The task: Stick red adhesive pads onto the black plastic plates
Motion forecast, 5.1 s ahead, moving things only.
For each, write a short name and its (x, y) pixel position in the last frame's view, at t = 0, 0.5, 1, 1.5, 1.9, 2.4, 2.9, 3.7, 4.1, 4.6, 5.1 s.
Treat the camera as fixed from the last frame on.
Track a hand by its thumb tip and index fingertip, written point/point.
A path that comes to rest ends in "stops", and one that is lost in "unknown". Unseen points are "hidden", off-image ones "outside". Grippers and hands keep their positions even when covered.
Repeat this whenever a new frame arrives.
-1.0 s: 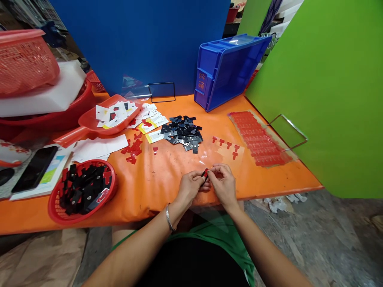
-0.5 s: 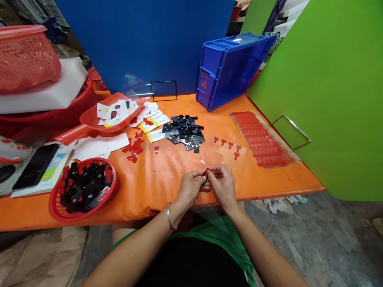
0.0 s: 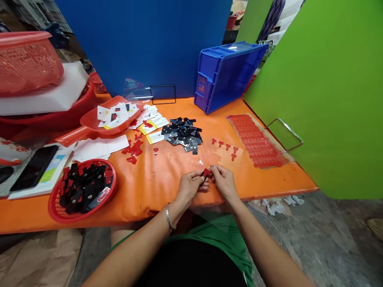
black plastic plate: (205, 174) (130, 154) hidden hidden hidden hidden hidden hidden hidden hidden hidden
red adhesive pad: (206, 172) (132, 151) hidden hidden hidden hidden hidden hidden hidden hidden hidden
black plastic plate: hidden hidden (195, 150) (183, 168) (187, 175) (185, 176) (193, 162) (217, 151) (227, 147) (212, 162) (199, 176)
red adhesive pad: (233, 156) (233, 156) (233, 156) (233, 156) (233, 156) (233, 156) (236, 157) (237, 154) (239, 153) (227, 166) (203, 176)
left hand: (207, 177)/(208, 175) (128, 158)/(129, 151) (109, 166)/(109, 158) (182, 172)/(187, 167) (184, 176)/(188, 175) (183, 177)/(186, 176) (193, 164)/(193, 164) unknown
right hand: (211, 165)/(210, 174) (203, 166)/(202, 169) (195, 152)/(196, 152) (187, 169)/(190, 168) (198, 171)/(193, 170) (196, 179)/(186, 172) (237, 157)/(233, 157) (238, 155)/(234, 155) (244, 153)/(243, 154) (225, 165)/(230, 166) (202, 177)/(206, 176)

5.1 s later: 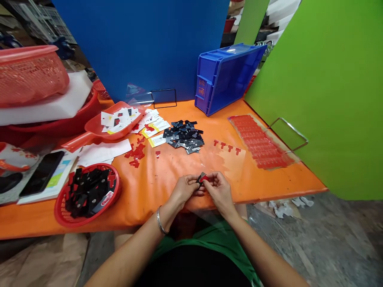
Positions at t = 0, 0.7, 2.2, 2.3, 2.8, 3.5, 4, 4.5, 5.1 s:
black plastic plate: (201, 179) (200, 179) (200, 180) (199, 179) (199, 180) (198, 180) (198, 179) (183, 172) hidden
red adhesive pad: (205, 179) (203, 178) (201, 177) (200, 177) (199, 177) (198, 175) (198, 176) (182, 168) hidden
left hand: (203, 185)/(204, 179) (201, 185)/(203, 179) (202, 179)/(203, 179) (202, 179)/(202, 179) (203, 178)/(203, 179) (202, 178)/(203, 179) (202, 178)/(202, 178) (181, 171)/(183, 169) (156, 174)/(159, 171)
right hand: (204, 179)/(208, 179) (202, 179)/(208, 178) (205, 176)/(205, 177) (205, 175)/(205, 177) (204, 174)/(205, 177) (201, 173)/(209, 169) (206, 168)/(204, 176) (203, 170)/(201, 176) (192, 152)/(191, 154)

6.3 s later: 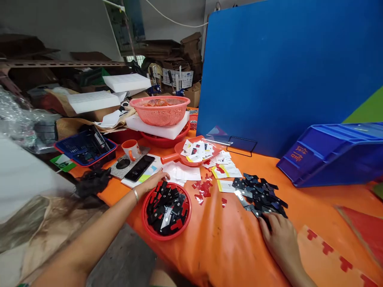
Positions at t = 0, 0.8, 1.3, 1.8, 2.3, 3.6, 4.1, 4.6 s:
black plastic plate: hidden hidden hidden hidden hidden (271, 220) (263, 237) (277, 270)
right hand: (261, 218)/(263, 216) (262, 218)/(263, 217) (262, 220)/(263, 217) (261, 220)/(263, 217) (261, 219)/(263, 216) (266, 217)/(266, 215) (280, 243)/(276, 244) (295, 274)/(284, 270)

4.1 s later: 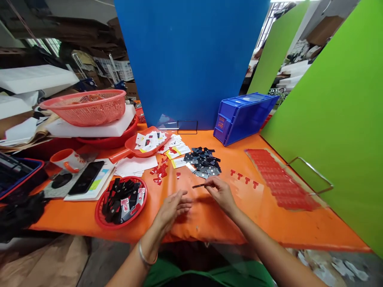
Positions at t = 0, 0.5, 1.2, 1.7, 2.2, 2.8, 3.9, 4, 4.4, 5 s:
black plastic plate: (199, 186) (207, 201) (213, 197) (231, 172) (230, 172) (229, 173) (223, 205) stops
red adhesive pad: (240, 176) (240, 176) (241, 175) (240, 175) (240, 175) (248, 179) (226, 203) stops
left hand: (185, 190)/(189, 193) (213, 206)/(208, 203) (219, 194)/(212, 196) (234, 171)/(232, 172) unknown
right hand: (208, 185)/(206, 187) (216, 198)/(212, 199) (243, 174)/(243, 176) (244, 175)/(242, 174) (243, 175)/(243, 175) (246, 178)/(250, 178) (227, 203)/(231, 204) (227, 203)/(231, 204) (227, 203)/(231, 204) (231, 202)/(231, 203)

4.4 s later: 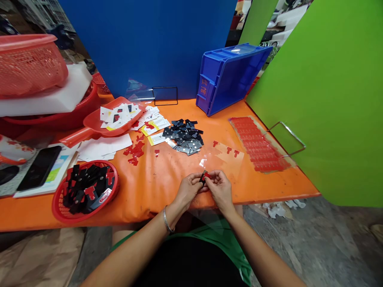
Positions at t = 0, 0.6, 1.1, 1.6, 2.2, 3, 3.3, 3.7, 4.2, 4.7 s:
black plastic plate: hidden hidden hidden hidden hidden hidden hidden (188, 150) (170, 172) (170, 175)
left hand: (206, 183)/(205, 176) (206, 179)/(206, 176) (207, 178)/(206, 176) (208, 179)/(207, 178) (207, 180)/(207, 179) (90, 178)/(95, 170) (107, 177)/(107, 166) (172, 183)/(176, 179) (172, 171)/(176, 170) (167, 175)/(170, 174)
right hand: (205, 176)/(210, 176) (209, 175)/(210, 176) (208, 172)/(210, 175) (207, 173)/(212, 170) (205, 174)/(208, 178) (204, 171)/(206, 178) (201, 162)/(200, 165) (188, 151)/(186, 150) (171, 182)/(169, 181) (180, 179)/(171, 171)

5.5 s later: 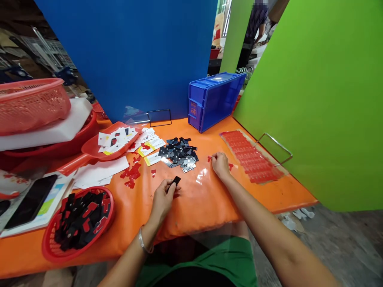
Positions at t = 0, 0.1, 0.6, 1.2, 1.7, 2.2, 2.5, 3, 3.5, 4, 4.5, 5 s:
black plastic plate: (175, 182) (181, 182) (187, 182) (202, 164) (204, 159) (204, 159) (199, 175) (195, 194) stops
red adhesive pad: (210, 159) (210, 158) (210, 159) (211, 159) (209, 161) (213, 157) (207, 173) (200, 194) stops
left hand: (177, 183)/(176, 184) (183, 182)/(181, 183) (189, 182)/(188, 184) (204, 164)/(204, 165) (206, 160)/(205, 160) (207, 159)/(206, 160) (202, 180)/(203, 176) (199, 201)/(200, 193) stops
right hand: (215, 158)/(212, 159) (213, 158)/(211, 159) (212, 158)/(211, 157) (211, 160)/(211, 158) (211, 161)/(213, 161) (211, 156)/(216, 158) (207, 172)/(211, 173) (198, 194)/(203, 193) stops

